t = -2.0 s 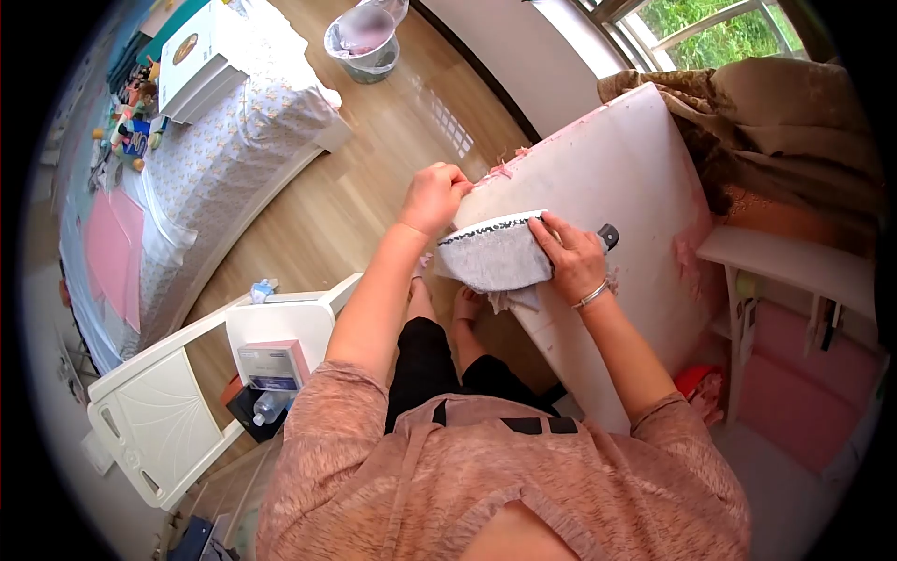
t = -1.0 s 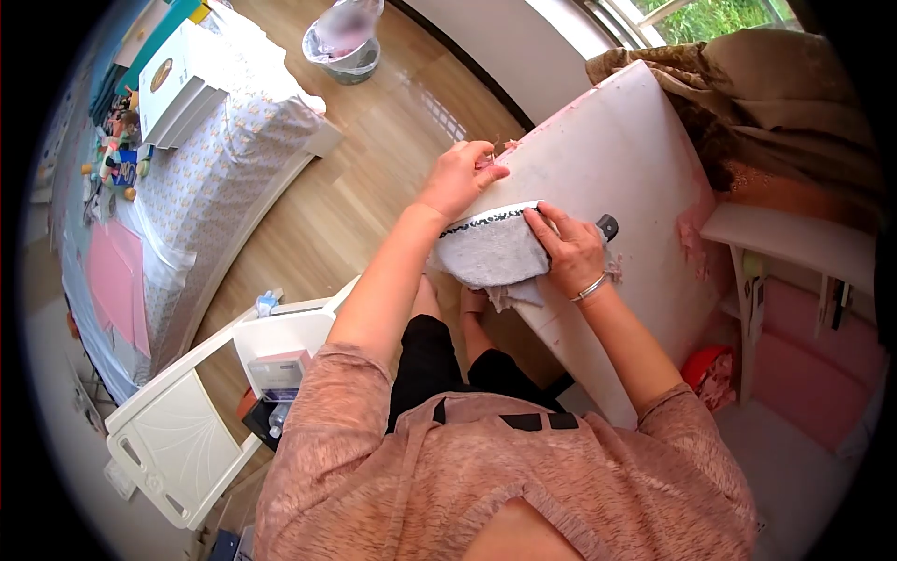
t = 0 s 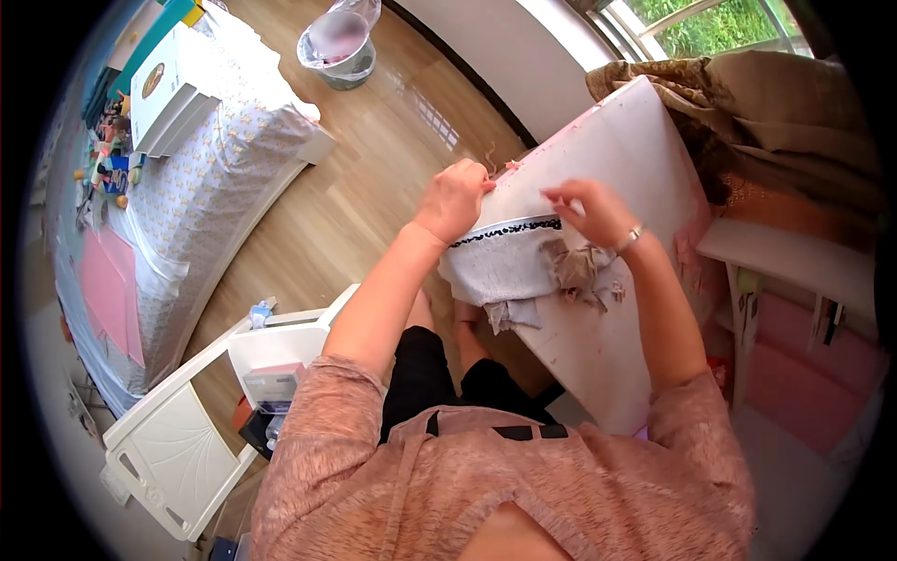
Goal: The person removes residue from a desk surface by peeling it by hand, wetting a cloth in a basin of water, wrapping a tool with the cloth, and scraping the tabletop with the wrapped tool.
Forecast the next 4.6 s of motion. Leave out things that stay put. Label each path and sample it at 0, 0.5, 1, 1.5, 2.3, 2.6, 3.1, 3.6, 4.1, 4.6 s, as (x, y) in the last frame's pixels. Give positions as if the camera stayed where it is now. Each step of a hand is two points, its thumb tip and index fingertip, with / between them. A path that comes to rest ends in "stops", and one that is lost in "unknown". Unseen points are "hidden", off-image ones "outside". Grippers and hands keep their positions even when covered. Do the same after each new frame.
left hand: (488, 184)/(480, 185) (474, 178)/(476, 176) (490, 181)/(483, 182) (463, 188)/(470, 186) (449, 209)/(448, 209) (461, 216)/(456, 214) (452, 217)/(453, 216) (459, 211)/(455, 209) stops
right hand: (552, 224)/(542, 202) (508, 148)/(512, 148) (518, 159)/(517, 155) (537, 144)/(532, 146) (579, 263)/(581, 264) (541, 254)/(546, 255) (514, 207)/(515, 209) stops

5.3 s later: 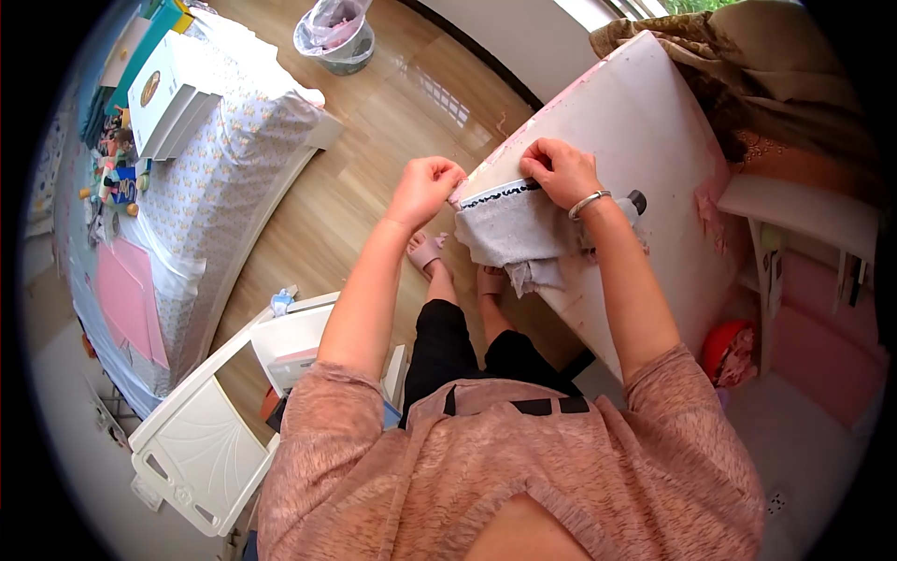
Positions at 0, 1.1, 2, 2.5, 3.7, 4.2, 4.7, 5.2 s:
left hand: (463, 171)/(461, 177) (462, 182)/(462, 186) (451, 203)/(447, 199) (436, 191)/(436, 191) (459, 190)/(453, 191) (461, 191)/(456, 194) (464, 164)/(463, 165) (487, 139)/(488, 144)
right hand: (525, 164)/(528, 168) (482, 164)/(477, 164) (482, 164)/(476, 165) (482, 165)/(478, 165) (482, 164)/(476, 165) (482, 164)/(476, 163) (570, 129)/(565, 126) (565, 125)/(562, 125)

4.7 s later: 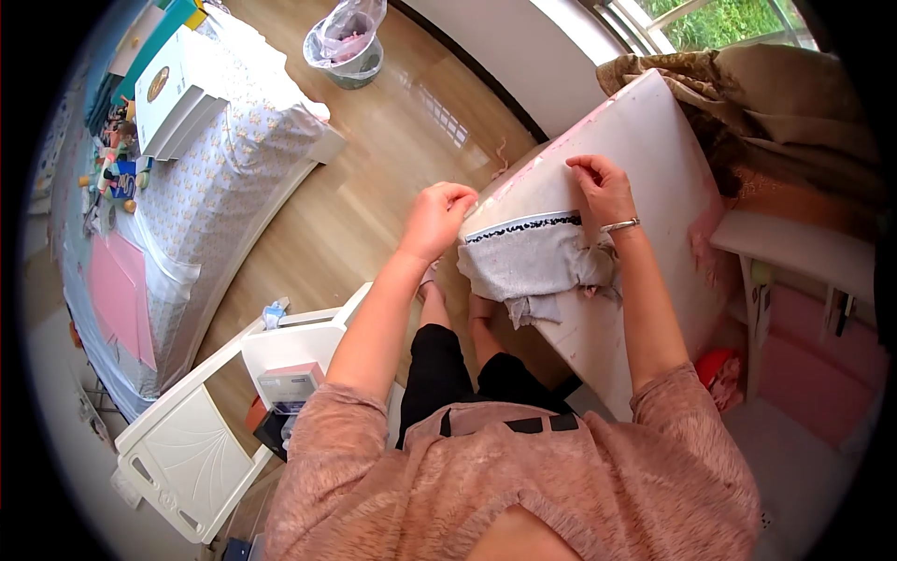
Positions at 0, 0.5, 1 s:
left hand: (472, 199)/(470, 199) (495, 175)/(496, 180) (507, 188)/(500, 189)

